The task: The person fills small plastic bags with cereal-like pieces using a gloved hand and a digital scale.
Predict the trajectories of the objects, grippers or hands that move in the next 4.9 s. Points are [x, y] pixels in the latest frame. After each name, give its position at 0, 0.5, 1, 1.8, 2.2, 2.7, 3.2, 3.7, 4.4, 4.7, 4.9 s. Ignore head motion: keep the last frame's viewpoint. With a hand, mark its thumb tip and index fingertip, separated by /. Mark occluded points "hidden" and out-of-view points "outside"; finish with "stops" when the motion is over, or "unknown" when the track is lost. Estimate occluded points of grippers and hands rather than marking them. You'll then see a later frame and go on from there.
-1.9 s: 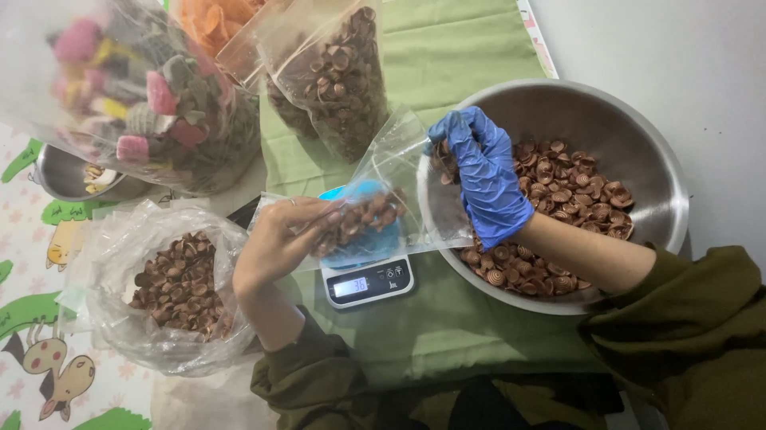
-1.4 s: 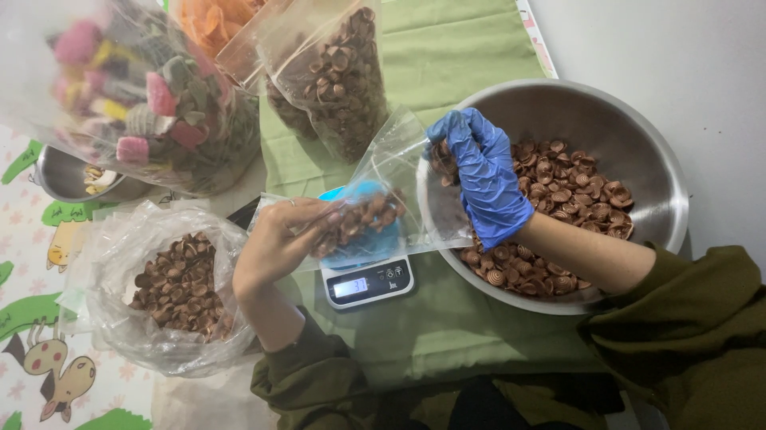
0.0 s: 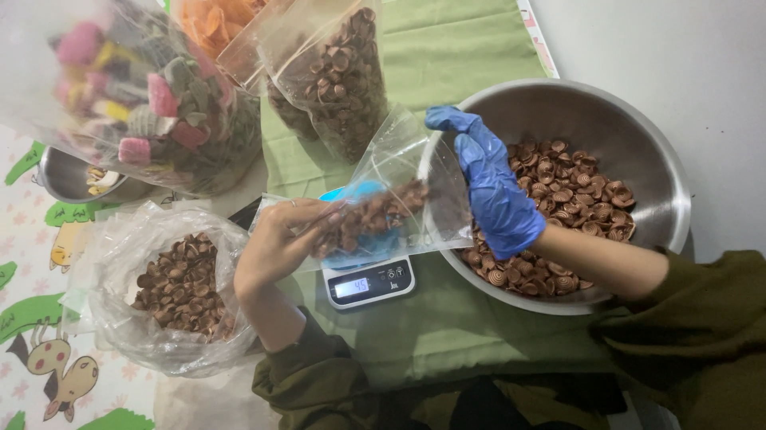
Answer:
handful of brown snack pieces: hidden hidden hidden [493, 165] [496, 170] [506, 162] [507, 164] [515, 134] [464, 141] [457, 151] [450, 158]
right hand: [458, 130]/[429, 120] [493, 205]/[496, 148] [488, 223]/[488, 173] [477, 181]/[473, 164] [481, 136]/[476, 156] [488, 138]/[482, 143] [492, 156]/[490, 144] [522, 86]/[505, 114] [474, 81]/[453, 116] [468, 94]/[443, 129] [457, 104]/[438, 134]

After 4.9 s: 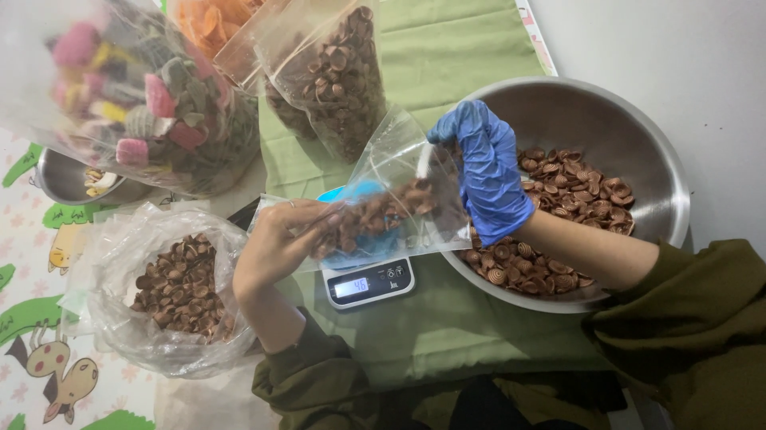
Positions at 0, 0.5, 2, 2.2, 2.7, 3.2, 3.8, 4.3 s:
clear zip bag partly filled with brown snacks: [375, 209] [376, 210] [381, 199] [382, 195] [379, 190] stops
handful of brown snack pieces: hidden hidden hidden hidden [494, 160] [489, 145] [486, 161] [477, 151]
left hand: [338, 218]/[346, 212] [337, 219]/[346, 212] [327, 195]/[334, 189] [329, 181]/[336, 179] [331, 179]/[337, 175] [337, 177]/[343, 172] stops
right hand: [454, 106]/[435, 136] [468, 144]/[445, 146] [479, 211]/[462, 187] [461, 205]/[459, 188] [482, 128]/[484, 130] [480, 100]/[490, 98] [503, 95]/[476, 121] [478, 126]/[474, 111]

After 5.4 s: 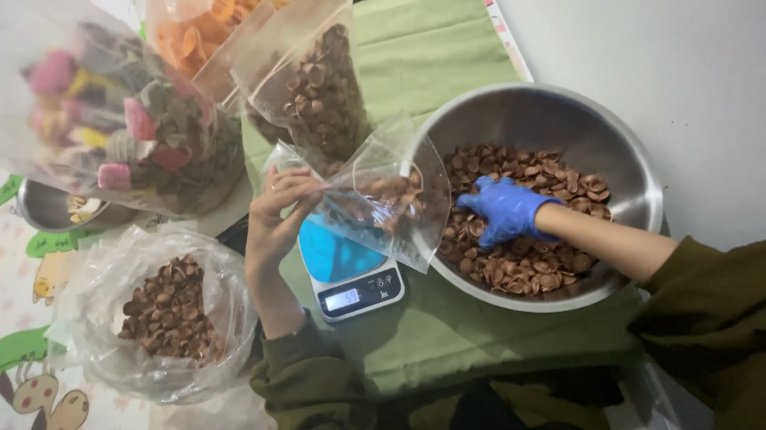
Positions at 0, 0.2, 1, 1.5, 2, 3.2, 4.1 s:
handful of brown snack pieces: hidden hidden [496, 193] [504, 173] [470, 173] [447, 188] hidden
right hand: [481, 245]/[462, 207] [481, 239]/[462, 212] [471, 176]/[466, 167] [524, 142]/[491, 141] [494, 194]/[441, 143] [472, 196]/[439, 139] [478, 146]/[460, 119]

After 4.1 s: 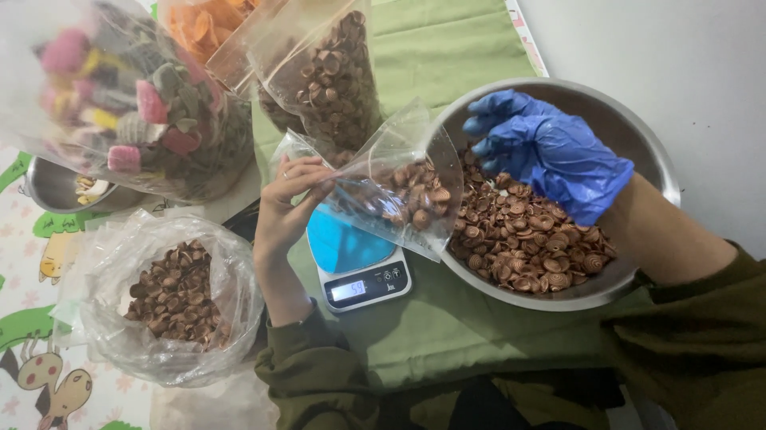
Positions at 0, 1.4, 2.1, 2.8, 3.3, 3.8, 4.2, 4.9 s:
clear zip bag partly filled with brown snacks: [378, 186] [380, 188] [378, 189] [377, 187] [367, 180] [319, 153] [367, 196] [367, 181]
left hand: [334, 183]/[339, 176] [335, 182]/[340, 176] [333, 186]/[337, 178] [327, 178]/[333, 173] [315, 174]/[321, 169] [266, 183]/[270, 181] [316, 190]/[321, 184] [326, 190]/[332, 179]
right hand: [495, 138]/[478, 110] [478, 226]/[468, 218] [510, 167]/[487, 135] [443, 161]/[438, 123] [444, 174]/[446, 189] [386, 135]/[372, 142] [457, 176]/[468, 185] [461, 173]/[472, 170]

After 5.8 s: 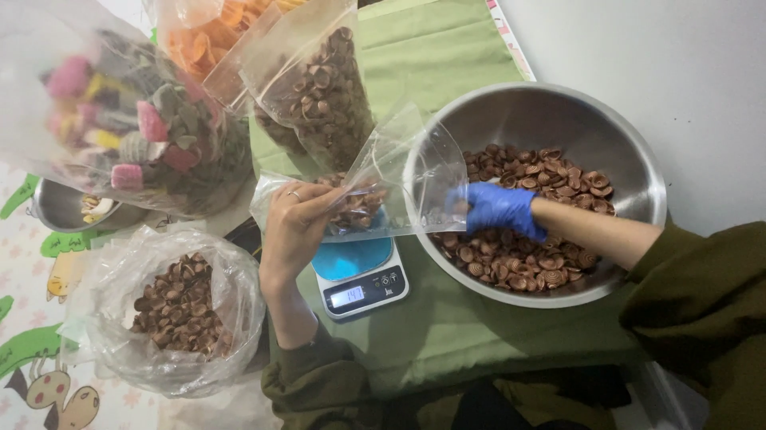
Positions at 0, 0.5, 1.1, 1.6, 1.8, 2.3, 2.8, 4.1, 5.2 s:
handful of brown snack pieces: hidden [479, 189] [503, 124] [478, 126] [474, 128] [460, 136] hidden hidden hidden
right hand: [461, 242]/[444, 217] [455, 161]/[456, 162] [524, 71]/[496, 97] [508, 73]/[476, 95] [501, 78]/[472, 97] [482, 99]/[455, 96] [478, 109]/[451, 106] [439, 244]/[444, 208] [450, 225]/[433, 209]

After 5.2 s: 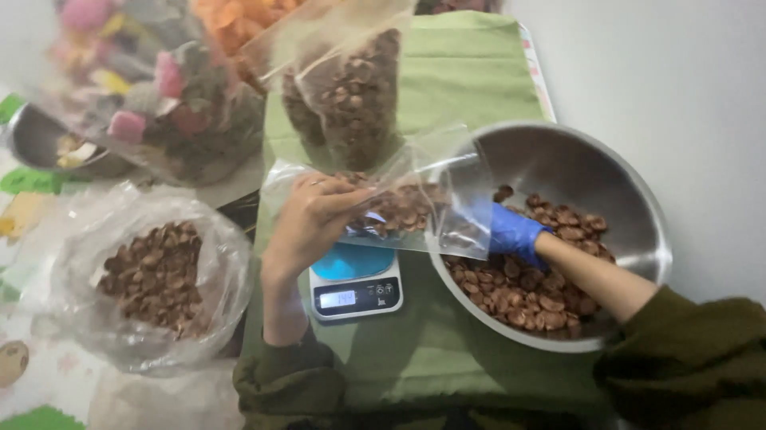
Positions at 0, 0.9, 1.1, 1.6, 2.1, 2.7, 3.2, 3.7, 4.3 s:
handful of brown snack pieces: hidden [485, 179] [485, 179] [486, 178] [485, 178] [488, 178] [512, 164] [526, 141] [514, 146]
right hand: [458, 241]/[443, 221] [470, 199]/[464, 178] [467, 201]/[460, 181] [469, 190]/[461, 173] [465, 192]/[459, 175] [467, 187]/[457, 173] [519, 122]/[494, 141] [555, 96]/[518, 107] [540, 108]/[514, 110]

